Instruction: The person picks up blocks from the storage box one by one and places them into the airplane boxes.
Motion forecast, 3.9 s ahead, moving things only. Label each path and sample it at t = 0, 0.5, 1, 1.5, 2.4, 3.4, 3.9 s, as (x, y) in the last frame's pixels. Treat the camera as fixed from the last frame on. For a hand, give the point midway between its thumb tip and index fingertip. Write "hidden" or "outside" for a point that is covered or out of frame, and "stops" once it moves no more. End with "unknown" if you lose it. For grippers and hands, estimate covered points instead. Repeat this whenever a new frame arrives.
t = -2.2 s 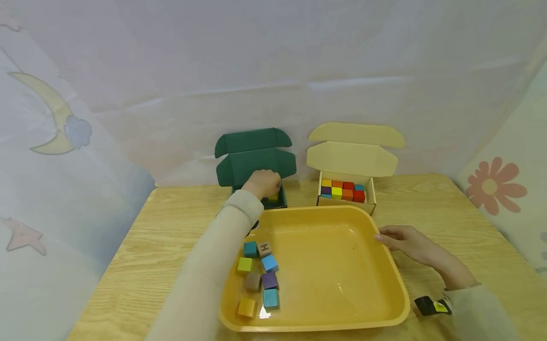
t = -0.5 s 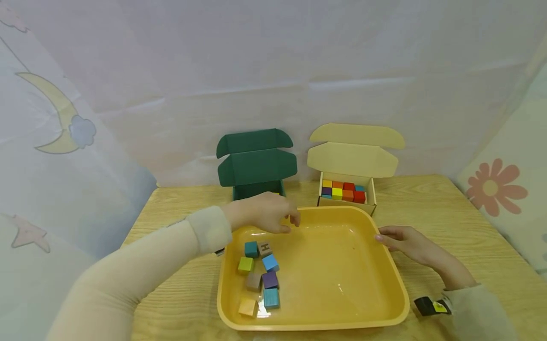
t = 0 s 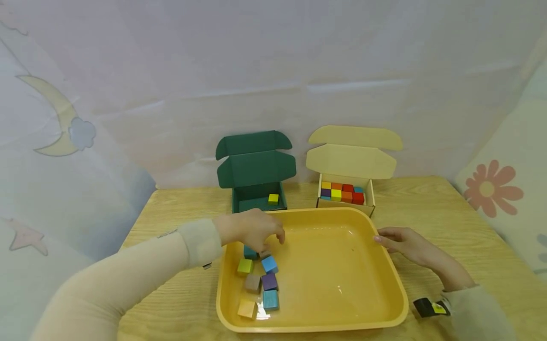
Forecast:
wooden block with letter H: (264, 253) (264, 253) (265, 251) (265, 252) (272, 243) (272, 207) hidden
left hand: (281, 247) (275, 253) (268, 253) (271, 252) (275, 245) (280, 209) unknown

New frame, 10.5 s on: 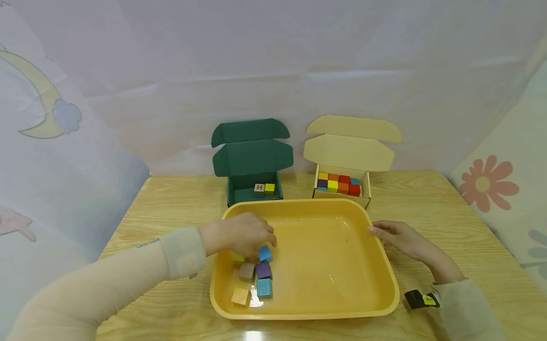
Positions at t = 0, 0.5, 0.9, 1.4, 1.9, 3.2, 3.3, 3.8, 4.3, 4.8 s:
light blue block: (265, 254) (265, 254) (266, 255) (265, 245) (262, 225) (249, 190) stops
left hand: (272, 254) (272, 258) (269, 257) (273, 245) (269, 227) (257, 190) stops

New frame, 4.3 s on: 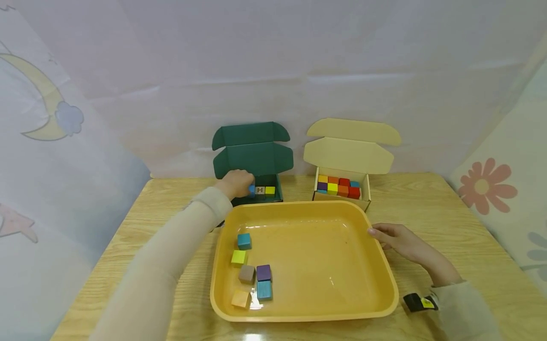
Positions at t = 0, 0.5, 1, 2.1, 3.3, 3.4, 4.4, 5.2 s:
left hand: (256, 191) (256, 193) (257, 192) (280, 192) (268, 240) (267, 243) (253, 246) (256, 242)

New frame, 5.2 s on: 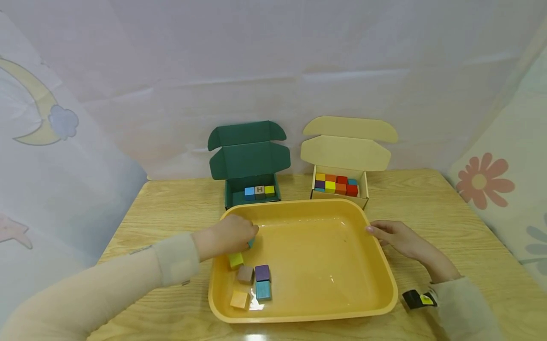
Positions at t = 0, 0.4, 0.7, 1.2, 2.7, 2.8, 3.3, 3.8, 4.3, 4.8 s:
dark teal block: (250, 242) (252, 240) (253, 235) (246, 215) (241, 192) (242, 191) (241, 193) stops
left hand: (254, 242) (256, 242) (256, 237) (253, 218) (245, 193) (246, 193) (243, 196) (242, 197) (245, 191) (249, 190)

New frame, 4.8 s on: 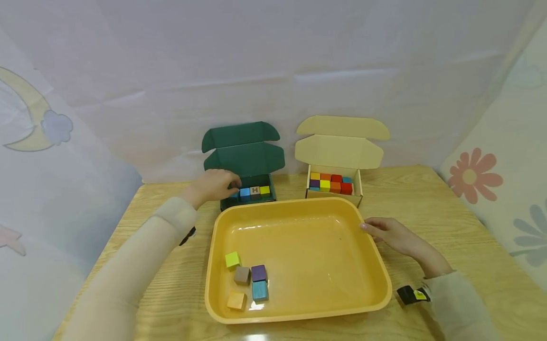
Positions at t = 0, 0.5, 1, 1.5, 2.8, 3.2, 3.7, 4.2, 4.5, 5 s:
purple block: (259, 273) (259, 273) (259, 273) (259, 273) (258, 274) (259, 274) (261, 273) (267, 258) (267, 226) (259, 198)
left hand: (244, 191) (247, 197) (257, 211) (266, 232) (266, 280) (266, 279) (266, 275) (272, 259) (273, 229) (269, 199)

